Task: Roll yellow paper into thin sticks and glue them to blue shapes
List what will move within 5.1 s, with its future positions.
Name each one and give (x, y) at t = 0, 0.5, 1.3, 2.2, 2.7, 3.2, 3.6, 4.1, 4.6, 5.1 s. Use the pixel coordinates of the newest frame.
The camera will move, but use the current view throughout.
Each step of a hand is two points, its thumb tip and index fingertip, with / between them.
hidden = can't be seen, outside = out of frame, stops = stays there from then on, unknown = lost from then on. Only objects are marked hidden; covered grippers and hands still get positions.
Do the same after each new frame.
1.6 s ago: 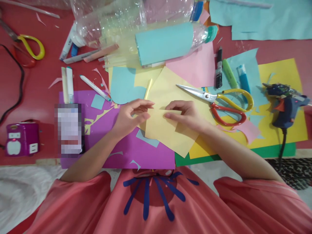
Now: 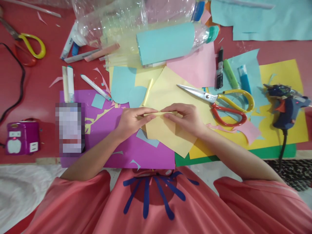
small pale yellow paper piece: (161, 120) (161, 122) (159, 125) (159, 119) (163, 127) (160, 122) (159, 117) (160, 120) stops
left hand: (156, 115)/(158, 113) (156, 114)/(157, 115) (158, 117)/(160, 115) (149, 107)/(150, 104) (156, 117)/(161, 115) (151, 111)/(154, 110) (147, 106)/(149, 104) (154, 112)/(155, 106) (153, 112)/(156, 109) (154, 113)/(157, 109)
right hand: (164, 114)/(159, 114) (163, 115)/(159, 117) (162, 116)/(158, 117) (170, 107)/(167, 107) (163, 116)/(161, 117) (167, 112)/(169, 113) (170, 107)/(169, 103) (166, 110)/(163, 111) (165, 113)/(161, 111) (163, 115)/(161, 111)

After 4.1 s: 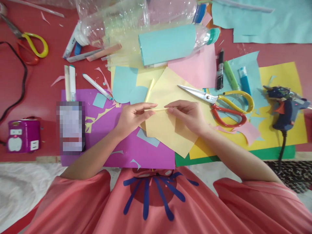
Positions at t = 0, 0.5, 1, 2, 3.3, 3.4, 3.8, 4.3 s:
left hand: (155, 112)/(156, 106) (154, 112)/(157, 109) (155, 113)/(158, 109) (159, 115)/(158, 114) (156, 111)/(152, 117) (157, 112)/(152, 117) (156, 112)/(157, 112) (155, 110)/(158, 107)
right hand: (167, 110)/(164, 111) (166, 113)/(162, 111) (164, 115)/(162, 111) (164, 114)/(161, 115) (163, 114)/(162, 117) (164, 114)/(163, 118) (166, 112)/(165, 117) (165, 111)/(162, 108)

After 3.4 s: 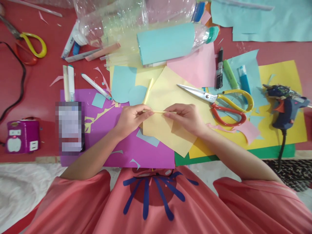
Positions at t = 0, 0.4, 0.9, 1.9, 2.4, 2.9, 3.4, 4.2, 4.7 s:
left hand: (156, 111)/(151, 117) (155, 111)/(156, 111) (154, 109)/(157, 106) (153, 112)/(157, 109) stops
right hand: (163, 114)/(162, 117) (165, 111)/(164, 116) (164, 110)/(161, 108) (165, 109)/(161, 108) (164, 112)/(161, 114) stops

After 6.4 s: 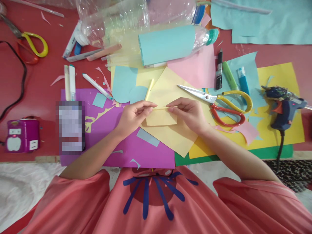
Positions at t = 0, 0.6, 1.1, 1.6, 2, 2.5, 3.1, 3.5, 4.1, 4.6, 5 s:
small pale yellow paper piece: (161, 116) (164, 114) (172, 113) (170, 119) (168, 120) (166, 115) (166, 117) (165, 118) (163, 119) (163, 118) (160, 121)
left hand: (154, 108)/(156, 107) (155, 113)/(158, 107) (160, 121)/(165, 110) (165, 139)/(169, 102) (164, 138)/(168, 102) (162, 129)/(166, 102) (162, 132)/(167, 103) (163, 135)/(166, 101) (161, 132)/(166, 101) (163, 137)/(164, 99) (164, 116)/(158, 118)
right hand: (167, 110)/(166, 110) (168, 108)/(167, 103) (163, 109)/(164, 114) (161, 116)/(161, 122) (160, 118)/(168, 126) (161, 113)/(170, 123) (156, 123)/(169, 126) (159, 122)/(165, 128) (154, 127)/(170, 128) (155, 125)/(170, 128) (157, 128)/(163, 132)

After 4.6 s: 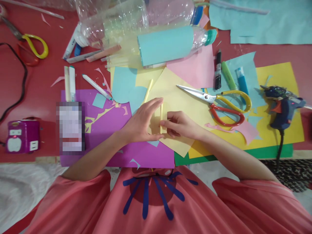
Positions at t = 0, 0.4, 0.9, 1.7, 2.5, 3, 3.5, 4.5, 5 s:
small pale yellow paper piece: (162, 118) (160, 121) (154, 110) (154, 110) (151, 109) (152, 110) stops
dark blue hot glue gun: (284, 104) (284, 104) (284, 104) (284, 104) (284, 104) (285, 104) (295, 84) (188, 97) (185, 98)
left hand: (163, 137)/(163, 99) (163, 116)/(157, 118) (155, 106)/(150, 110) (157, 109)/(150, 112) (153, 107)/(148, 111) (154, 108)/(149, 111) (153, 107)/(148, 111) (156, 109)/(150, 108) (157, 111)/(152, 109)
right hand: (155, 125)/(169, 128) (156, 128)/(163, 132) (157, 121)/(166, 126) (158, 121)/(164, 127) (250, 106)/(249, 103) (257, 109)/(279, 117) (287, 98)/(262, 105) (182, 108)/(185, 113) (181, 110)/(184, 115)

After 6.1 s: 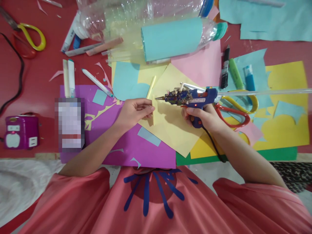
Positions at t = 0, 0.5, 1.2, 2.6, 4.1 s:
small pale yellow paper piece: (154, 110) (153, 108) (151, 105) (146, 99) (142, 95)
dark blue hot glue gun: (195, 101) (193, 102) (191, 104) (189, 107) (214, 95)
left hand: (158, 109)/(154, 107) (159, 107)/(152, 106) (155, 103)/(151, 102) (146, 96)/(145, 96) (141, 92)/(140, 93)
right hand: (184, 111)/(188, 116) (182, 112)/(188, 119) (181, 115)/(188, 120) (178, 119)/(187, 123) (211, 98)/(204, 108)

